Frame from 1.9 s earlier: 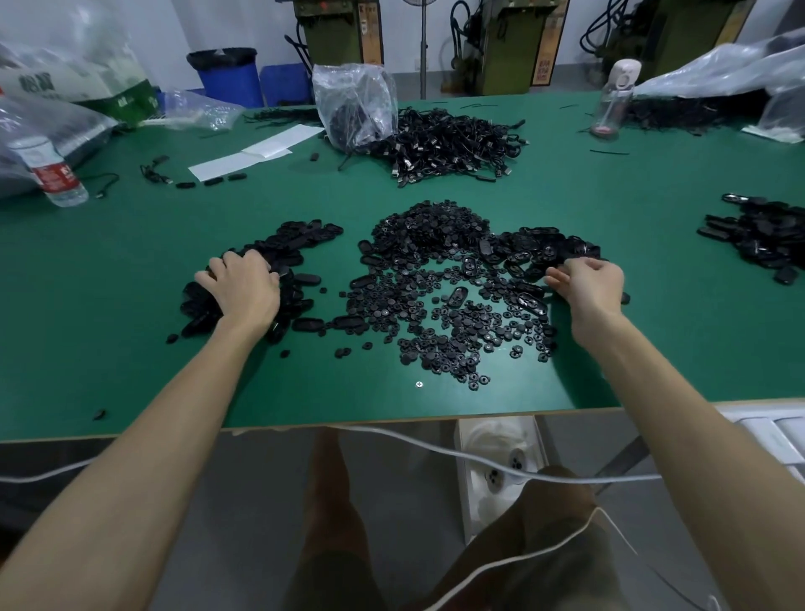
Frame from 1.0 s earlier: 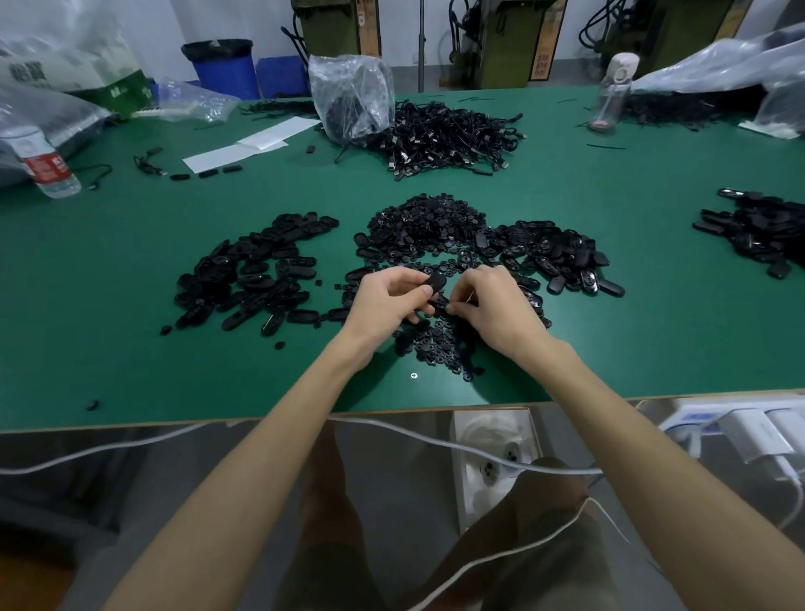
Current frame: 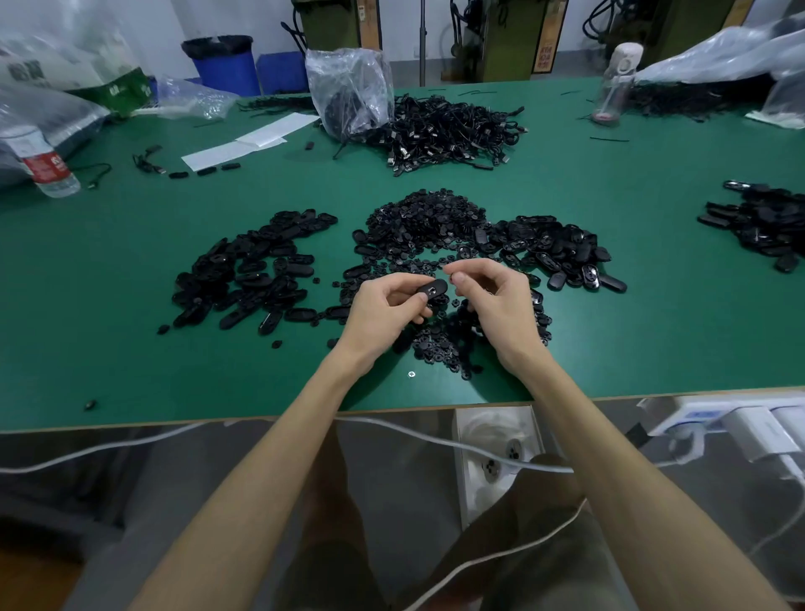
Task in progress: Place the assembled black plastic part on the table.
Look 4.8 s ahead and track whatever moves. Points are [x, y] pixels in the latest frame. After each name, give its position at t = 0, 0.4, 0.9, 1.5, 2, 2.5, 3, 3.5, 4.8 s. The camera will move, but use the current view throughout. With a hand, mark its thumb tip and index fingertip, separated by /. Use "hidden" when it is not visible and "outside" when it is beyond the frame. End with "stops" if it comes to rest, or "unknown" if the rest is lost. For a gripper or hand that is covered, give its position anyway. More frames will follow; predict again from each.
left hand: [420, 299]/[430, 283] [420, 297]/[426, 290] [420, 298]/[425, 289] [419, 297]/[421, 288] [420, 291]/[422, 284] [412, 283]/[414, 278] [415, 278]/[415, 276] [420, 278]/[421, 279] [428, 289]/[427, 292]
right hand: [458, 276]/[448, 271] [451, 280]/[448, 276] [449, 281]/[445, 276] [449, 283]/[445, 273] [443, 287]/[443, 282] [443, 288]/[444, 279] [438, 290]/[439, 284] [439, 286]/[440, 282] [443, 279]/[439, 265]

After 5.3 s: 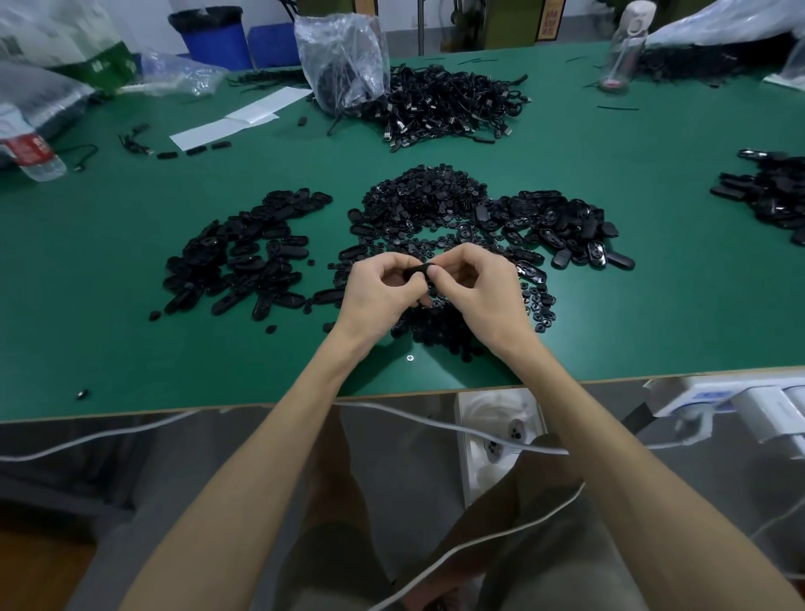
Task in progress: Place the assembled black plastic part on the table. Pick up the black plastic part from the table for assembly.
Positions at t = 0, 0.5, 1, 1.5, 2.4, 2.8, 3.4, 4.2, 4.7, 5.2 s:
black oval plastic shell: [418, 270] [421, 271] [439, 250] hidden hidden hidden hidden hidden hidden hidden
black oval plastic shell: hidden hidden hidden hidden hidden [403, 252] [452, 264] stops
left hand: [420, 280]/[423, 275] [423, 280]/[428, 273] [428, 258]/[431, 245] [250, 245]/[243, 249] [243, 236]/[245, 242] [393, 258]/[399, 252] [446, 271]/[456, 266] [443, 271]/[453, 258] [438, 268]/[444, 256] [440, 270]/[451, 255]
right hand: [434, 271]/[432, 270] [438, 273]/[436, 272] [454, 249]/[453, 248] [561, 226]/[554, 225] [451, 292]/[453, 288] [465, 270]/[463, 271] [486, 259]/[483, 246] [478, 258]/[475, 254] [471, 266]/[470, 257] [464, 268]/[465, 266]

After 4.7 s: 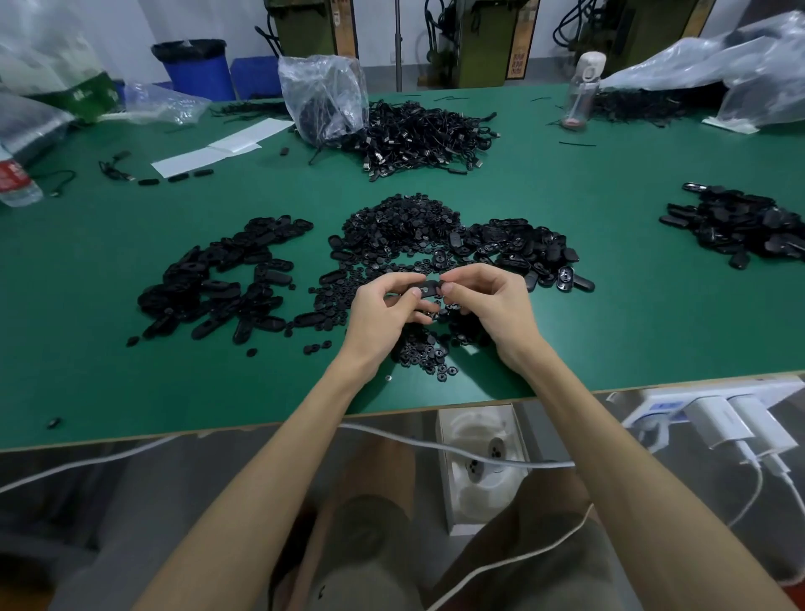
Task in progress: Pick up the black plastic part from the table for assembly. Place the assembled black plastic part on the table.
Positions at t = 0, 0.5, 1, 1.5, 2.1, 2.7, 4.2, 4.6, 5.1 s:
left hand: [414, 291]/[419, 280] [416, 294]/[426, 279] [420, 298]/[426, 283] [416, 299]/[418, 287] [421, 297]/[418, 289] [419, 304]/[422, 294] [290, 259]/[279, 262] [359, 237]/[358, 235] [399, 278]/[410, 279]
right hand: [445, 290]/[443, 281] [439, 292]/[439, 289] [439, 291]/[441, 291] [436, 292]/[434, 294] [440, 288]/[435, 286] [432, 298]/[435, 298] [514, 267]/[523, 251] [434, 310]/[446, 300] [452, 294]/[449, 289]

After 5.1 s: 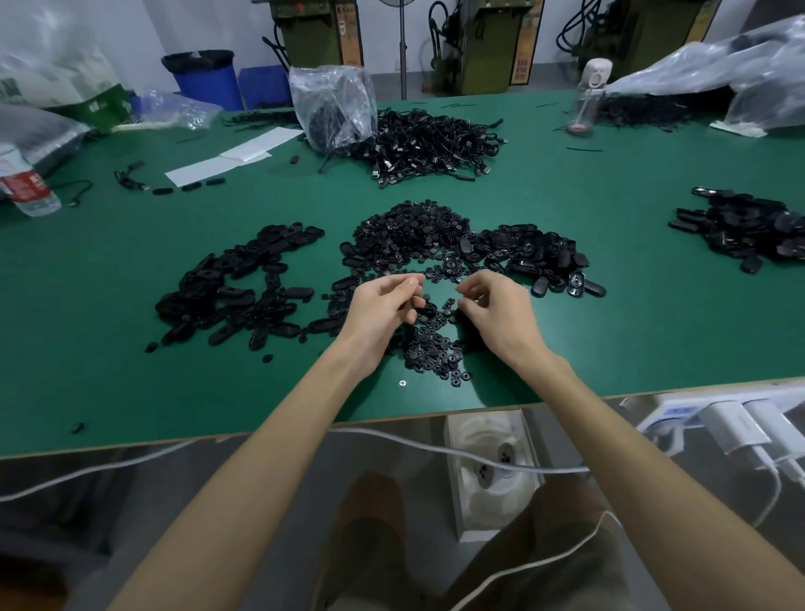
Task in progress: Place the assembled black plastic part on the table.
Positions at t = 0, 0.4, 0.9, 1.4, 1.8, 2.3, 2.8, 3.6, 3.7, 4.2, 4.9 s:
black oval plastic shell: hidden [400, 283] [414, 282] [423, 288] [417, 286] [421, 294] [424, 292] [410, 287] [413, 285] [430, 291] [427, 296]
left hand: [412, 285]/[422, 285] [396, 289]/[412, 280] [415, 294]/[429, 280] [423, 300]/[425, 273] [419, 298]/[419, 279] [412, 284]/[415, 287] [416, 283]/[418, 288] [405, 289]/[399, 285] [405, 289]/[399, 284] [421, 297]/[423, 289] [417, 301]/[426, 289]
right hand: [464, 300]/[460, 295] [446, 293]/[446, 281] [436, 299]/[435, 281] [436, 300]/[439, 284] [436, 299]/[438, 281] [427, 299]/[443, 284] [427, 298]/[446, 287] [436, 307]/[420, 289] [439, 300]/[428, 281] [441, 290]/[437, 287] [435, 296]/[434, 294]

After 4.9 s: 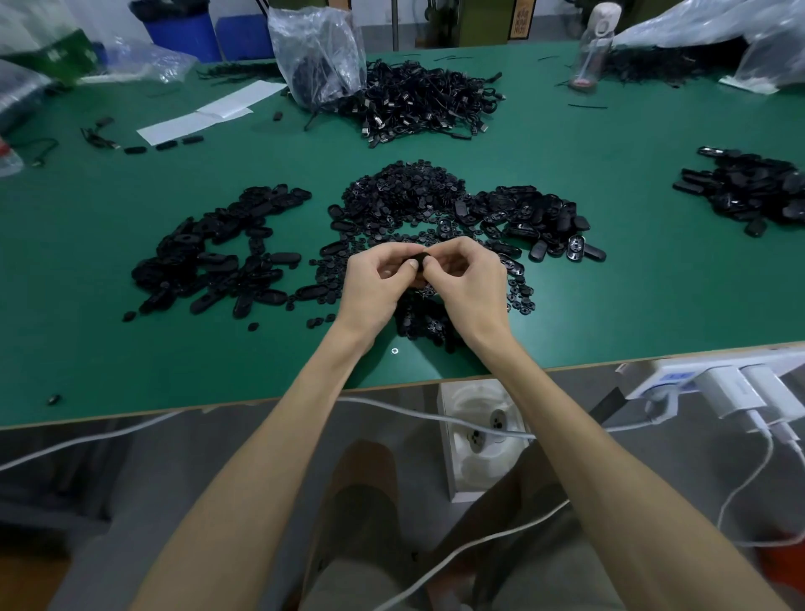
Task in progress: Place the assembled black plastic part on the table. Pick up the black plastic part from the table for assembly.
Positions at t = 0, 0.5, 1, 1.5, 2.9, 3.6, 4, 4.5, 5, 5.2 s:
black oval plastic shell: hidden hidden hidden hidden [396, 246] [410, 259] stops
left hand: [410, 266]/[419, 253] [411, 264]/[416, 248] [392, 243]/[399, 228] [264, 239]/[241, 242] [390, 254]/[393, 248] [404, 270]/[409, 256] [407, 263]/[407, 256] [410, 269]/[408, 262] stops
right hand: [429, 260]/[427, 258] [430, 254]/[429, 252] [467, 234]/[469, 233] [490, 220]/[489, 220] [452, 264]/[444, 258] [428, 267]/[431, 248] [427, 264]/[437, 245] [429, 266]/[435, 248] [422, 265]/[436, 242] [423, 267]/[429, 248]

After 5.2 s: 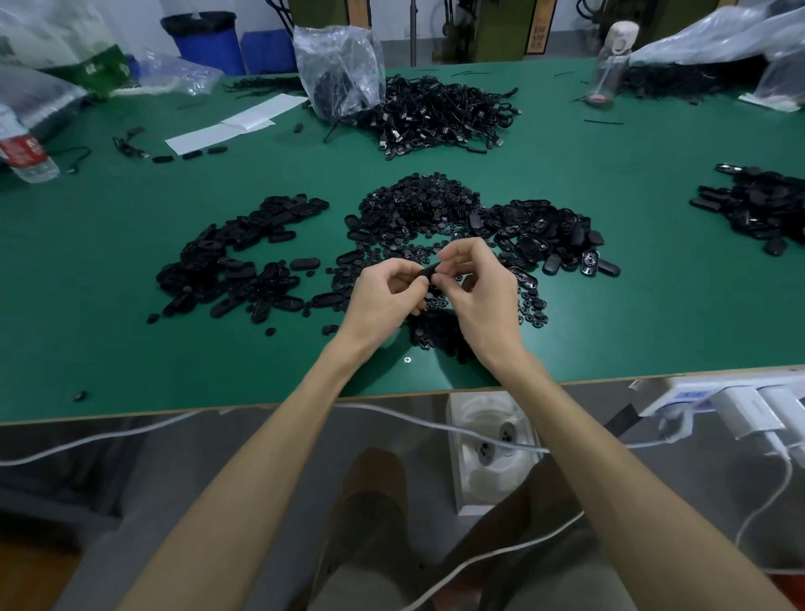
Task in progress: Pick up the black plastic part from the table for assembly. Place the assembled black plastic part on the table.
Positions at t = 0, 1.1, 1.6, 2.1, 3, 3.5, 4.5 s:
left hand: [420, 281]/[422, 277] [420, 276]/[419, 276] [414, 271]/[416, 275] [417, 284]/[421, 280] [425, 271]/[427, 259] [334, 230]/[347, 214] [317, 231]/[330, 233]
right hand: [437, 278]/[444, 260] [434, 276]/[430, 271] [444, 264]/[442, 242] [433, 277]/[431, 272] [442, 269]/[441, 264] [544, 237]/[538, 232] [440, 287]/[438, 285]

